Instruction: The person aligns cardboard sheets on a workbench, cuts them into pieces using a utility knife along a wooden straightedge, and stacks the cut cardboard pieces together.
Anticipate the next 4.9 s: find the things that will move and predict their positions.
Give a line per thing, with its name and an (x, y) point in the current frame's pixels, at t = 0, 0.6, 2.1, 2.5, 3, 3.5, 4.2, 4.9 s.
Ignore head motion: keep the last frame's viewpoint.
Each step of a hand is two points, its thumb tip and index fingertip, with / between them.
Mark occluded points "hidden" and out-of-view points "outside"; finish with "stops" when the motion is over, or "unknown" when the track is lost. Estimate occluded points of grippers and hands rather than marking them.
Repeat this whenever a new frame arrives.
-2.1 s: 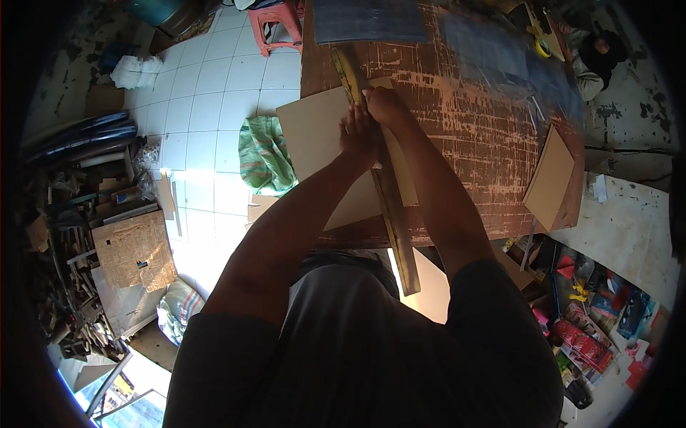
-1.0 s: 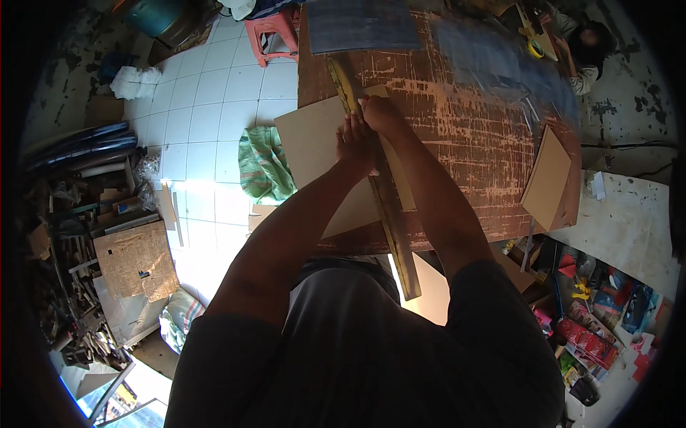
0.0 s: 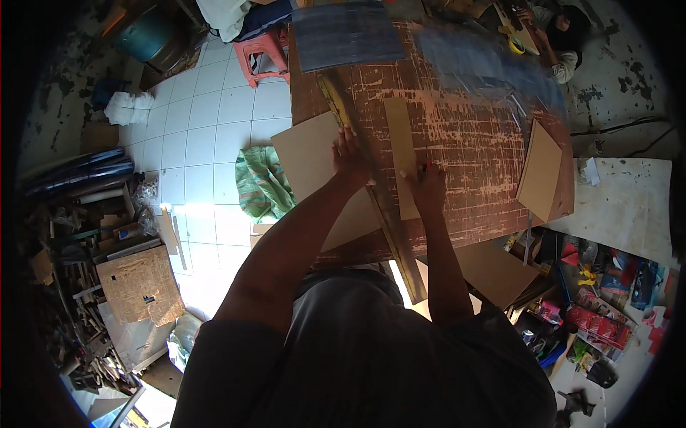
red utility knife: (424, 167) (435, 157) hidden hidden (410, 223) (446, 214) (475, 189) (467, 192)
long wooden straightedge: (376, 187) (376, 187) (376, 187) (379, 184) (377, 182) (397, 167) (442, 158) (436, 166)
gray-tan cardboard panel: (327, 181) (327, 181) (327, 181) (327, 181) (329, 182) (340, 177) (339, 178) (398, 181)
right hand: (408, 171)/(428, 166) (425, 167)/(430, 164) (414, 217)/(423, 213) (397, 234)/(417, 219) (397, 235)/(412, 218) (432, 213)/(436, 216) (467, 189)/(475, 184) (457, 194)/(456, 192)

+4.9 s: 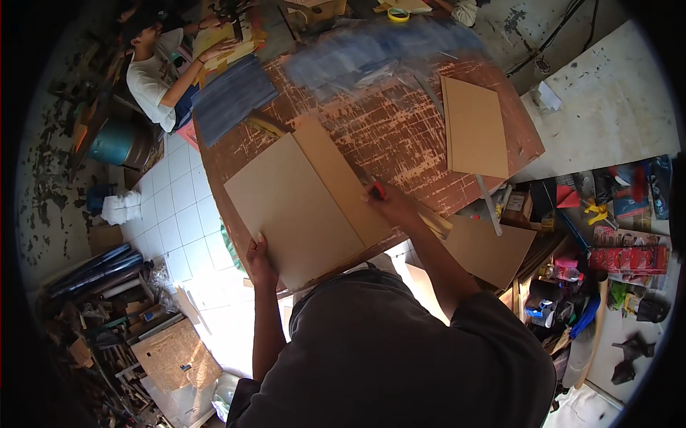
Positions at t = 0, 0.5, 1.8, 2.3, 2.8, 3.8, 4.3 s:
red utility knife: (378, 189) (519, 133) (449, 147) (395, 185) (408, 181) (469, 170) hidden
long wooden straightedge: (362, 177) (362, 177) (362, 177) (349, 167) (355, 161) (420, 151) (445, 177)
gray-tan cardboard panel: (293, 210) (295, 221) (279, 232) (276, 229) (279, 227) (323, 187) (452, 118)
brown cardboard panel: (332, 187) (474, 126) (490, 121) stops
left hand: (260, 236)/(264, 228) (263, 241)/(268, 235) (254, 257)/(256, 251) (253, 252)/(262, 253) (256, 251)/(264, 245) (286, 219)/(293, 211) (414, 132)/(419, 128)
right hand: (365, 196)/(369, 194) (504, 134)/(513, 134) (445, 151)/(451, 146) (389, 203)/(402, 183) (394, 188)/(413, 187) (458, 170)/(466, 172) (451, 159)/(456, 148)

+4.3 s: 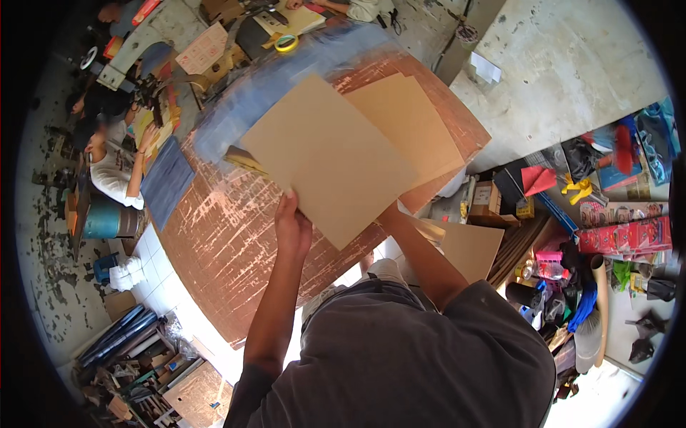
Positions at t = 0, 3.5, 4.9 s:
long wooden straightedge: (370, 203) (302, 207) (302, 207)
gray-tan cardboard panel: (327, 158) (380, 136) (422, 99)
left hand: (289, 191)/(299, 181) (209, 326)/(212, 325) (218, 328)/(210, 324)
right hand: (366, 186)/(368, 173) (312, 148)/(316, 139) (475, 91)/(475, 91)

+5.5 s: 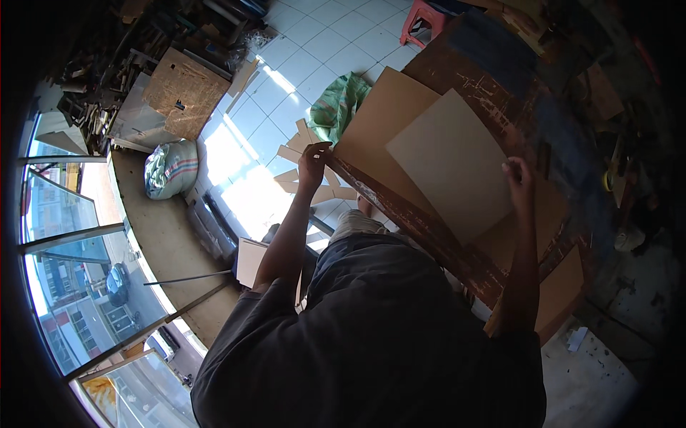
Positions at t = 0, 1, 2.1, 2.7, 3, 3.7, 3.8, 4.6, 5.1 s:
gray-tan cardboard panel: (456, 165) (400, 146) (407, 151) (406, 150) (406, 149) (405, 146) (404, 144) (406, 148) (407, 150)
left hand: (326, 152)/(329, 143) (337, 159)/(331, 155) (334, 156)/(328, 154) (333, 154)/(327, 153) (334, 155)/(328, 154) (343, 142)/(336, 136) (351, 130)/(346, 120) (366, 113)/(367, 104) (365, 111)/(365, 104)
right hand: (506, 166)/(510, 161) (445, 135)/(450, 127) (449, 172)/(456, 161) (431, 220)/(438, 211) (434, 221)/(439, 211) (438, 222)/(444, 212) (437, 221)/(445, 211) (439, 226)/(448, 209) (438, 228)/(443, 210)

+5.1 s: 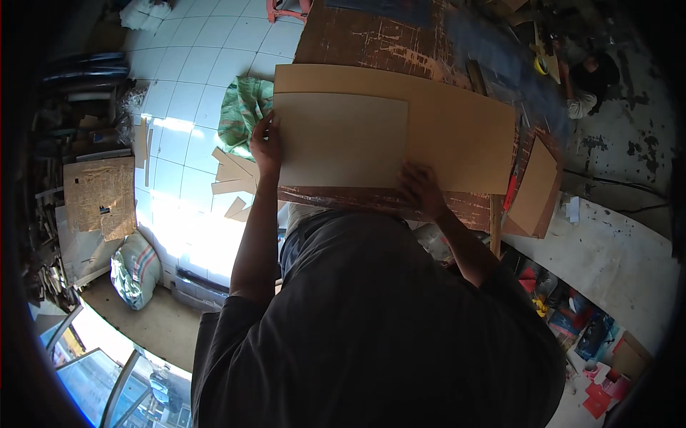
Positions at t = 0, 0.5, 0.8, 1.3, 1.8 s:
left hand: (275, 120)/(271, 113) (278, 117)/(273, 109) (273, 127)/(270, 116) (273, 178)/(272, 178) (271, 173)/(261, 170)

